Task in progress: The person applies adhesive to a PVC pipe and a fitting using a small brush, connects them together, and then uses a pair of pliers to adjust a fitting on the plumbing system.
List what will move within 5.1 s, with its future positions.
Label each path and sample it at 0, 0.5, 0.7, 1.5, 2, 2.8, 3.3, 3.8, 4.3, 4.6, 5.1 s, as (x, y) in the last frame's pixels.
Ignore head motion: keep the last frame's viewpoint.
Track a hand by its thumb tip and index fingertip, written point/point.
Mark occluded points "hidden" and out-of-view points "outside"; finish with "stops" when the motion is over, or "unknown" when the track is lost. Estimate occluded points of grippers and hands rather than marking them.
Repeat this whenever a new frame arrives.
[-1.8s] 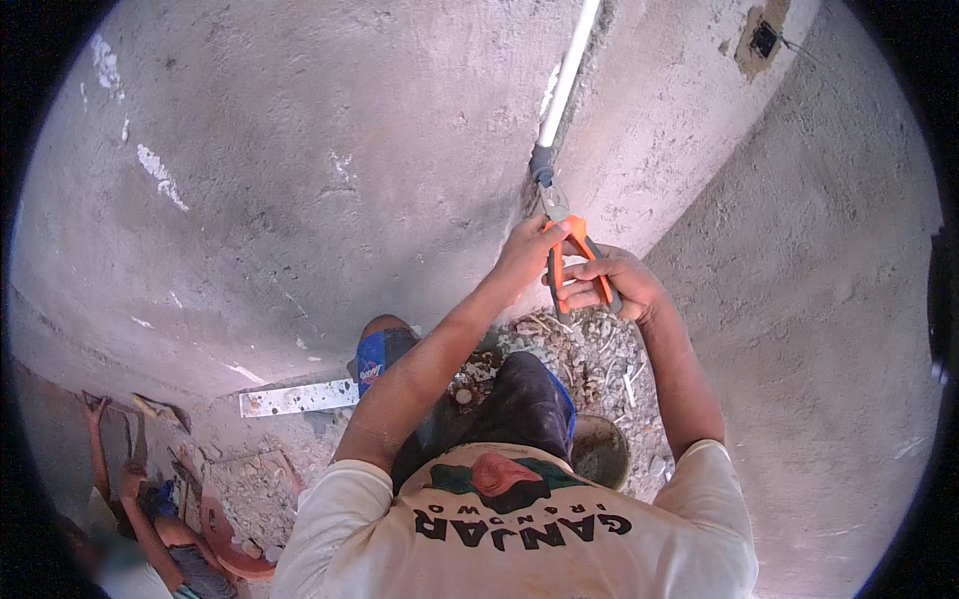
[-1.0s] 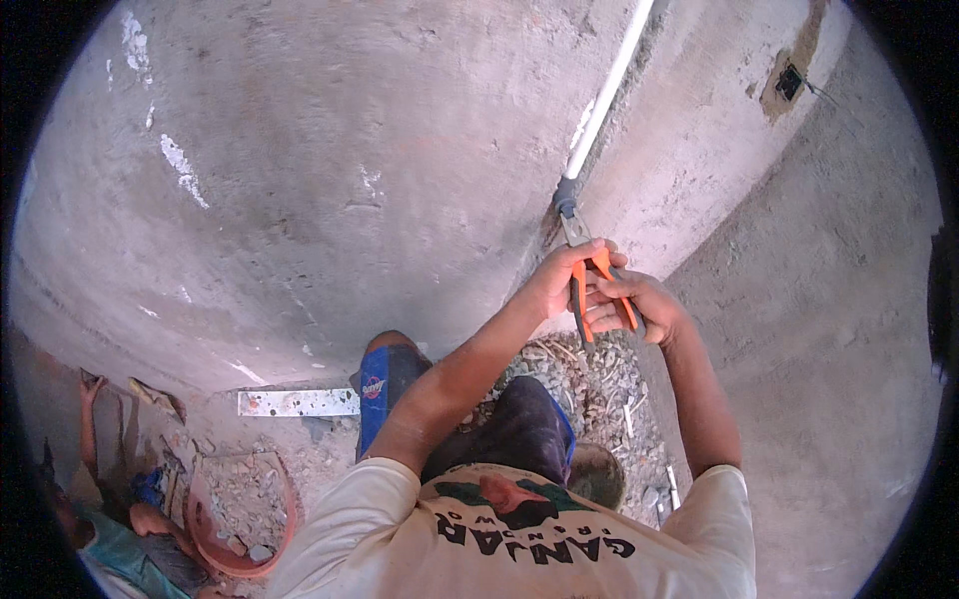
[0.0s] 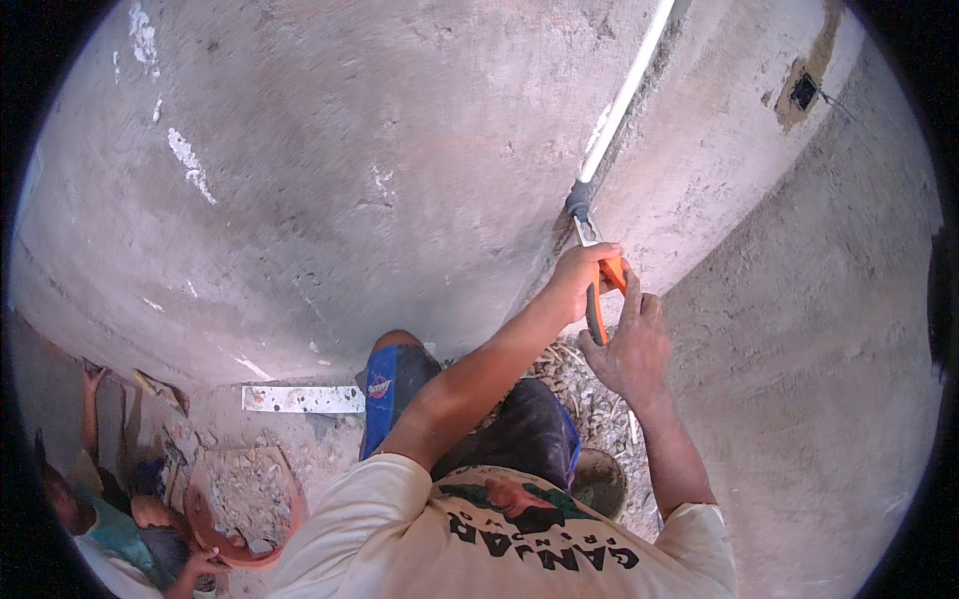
orange-handled pliers: (601, 273) (601, 277) (604, 274) (608, 273) (610, 273) (605, 269) (625, 290) (609, 292) (606, 285) stops
left hand: (615, 246)/(619, 254) (598, 256)/(622, 260) (602, 257)/(632, 256) (615, 256)/(632, 256) (617, 257)/(633, 258) (623, 248)/(626, 252) (637, 281)/(634, 278) (632, 290)/(618, 278) (626, 276)/(616, 275) (627, 269)/(615, 270) (617, 251)/(626, 257)
right hand: (594, 337)/(638, 271) (611, 315)/(601, 295) (640, 308)/(597, 291) (631, 305)/(629, 300) (633, 303)/(636, 294) (613, 336)/(646, 264) (621, 335)/(616, 335) (630, 333)/(612, 332) (637, 318)/(613, 315) (638, 312)/(611, 312) (636, 307)/(613, 312)

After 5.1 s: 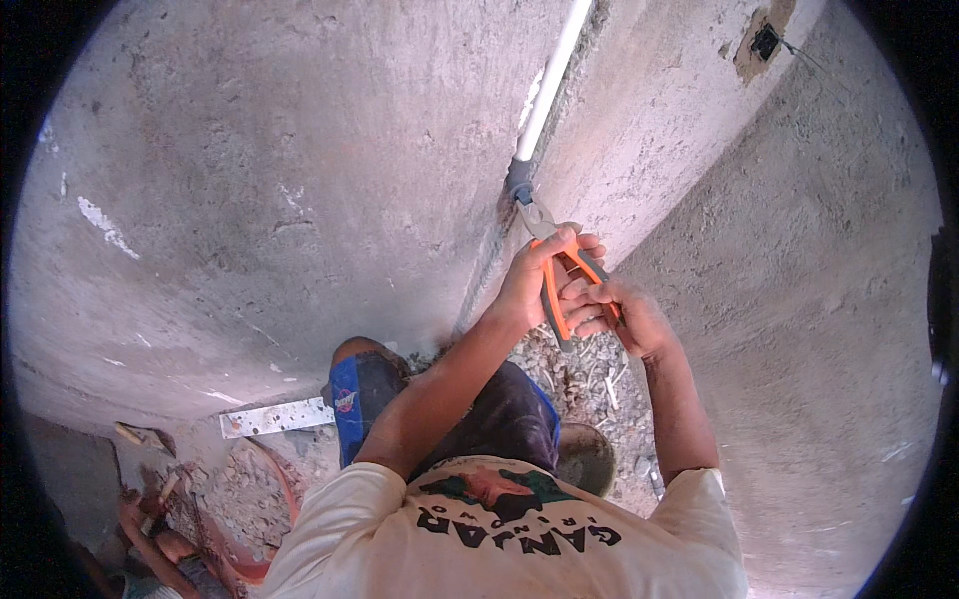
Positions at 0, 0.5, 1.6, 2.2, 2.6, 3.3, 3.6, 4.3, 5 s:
orange-handled pliers: (557, 264) (554, 256) (565, 266) (504, 305) (501, 298) (503, 300) (521, 289) (516, 287) (558, 265)
left hand: (567, 231)/(578, 235) (568, 231)/(573, 234) (579, 255)/(579, 258) (526, 302)/(514, 288) (523, 309)/(517, 300) (526, 295)/(518, 294) (546, 284)/(522, 275) (541, 286)/(539, 290) (578, 273)/(584, 255)
right hand: (594, 289)/(570, 295) (548, 329)/(604, 256) (589, 319)/(583, 299) (513, 349)/(511, 308) (511, 344)/(506, 297) (516, 343)/(516, 293) (523, 345)/(522, 293) (524, 336)/(531, 306) (575, 323)/(582, 291)

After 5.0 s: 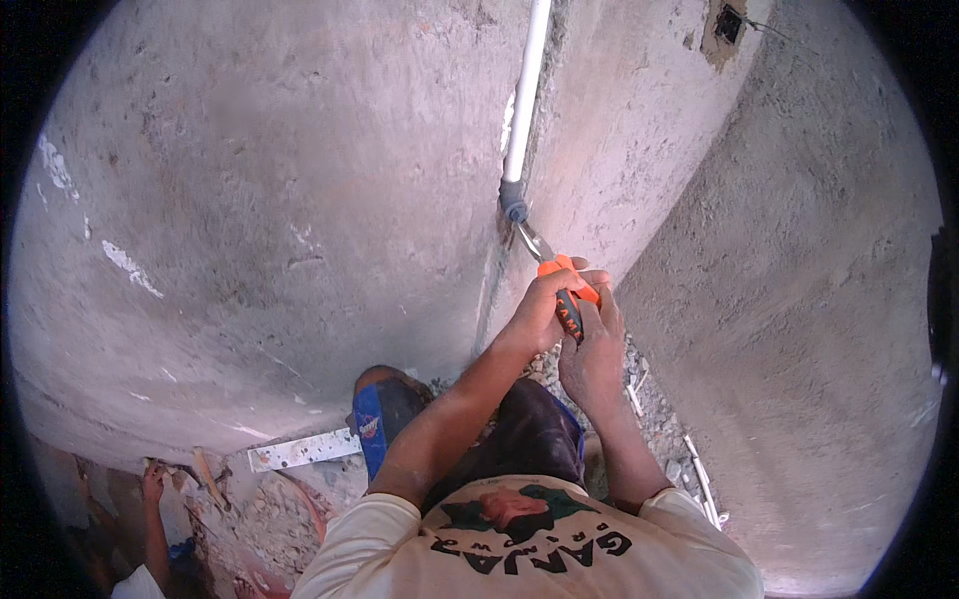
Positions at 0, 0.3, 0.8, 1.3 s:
left hand: (578, 282)/(584, 265) (581, 271)/(591, 258) (575, 263)/(591, 256) (562, 247)/(585, 261)
right hand: (581, 331)/(584, 299) (582, 324)/(587, 289) (566, 322)/(575, 284) (554, 318)/(569, 279)

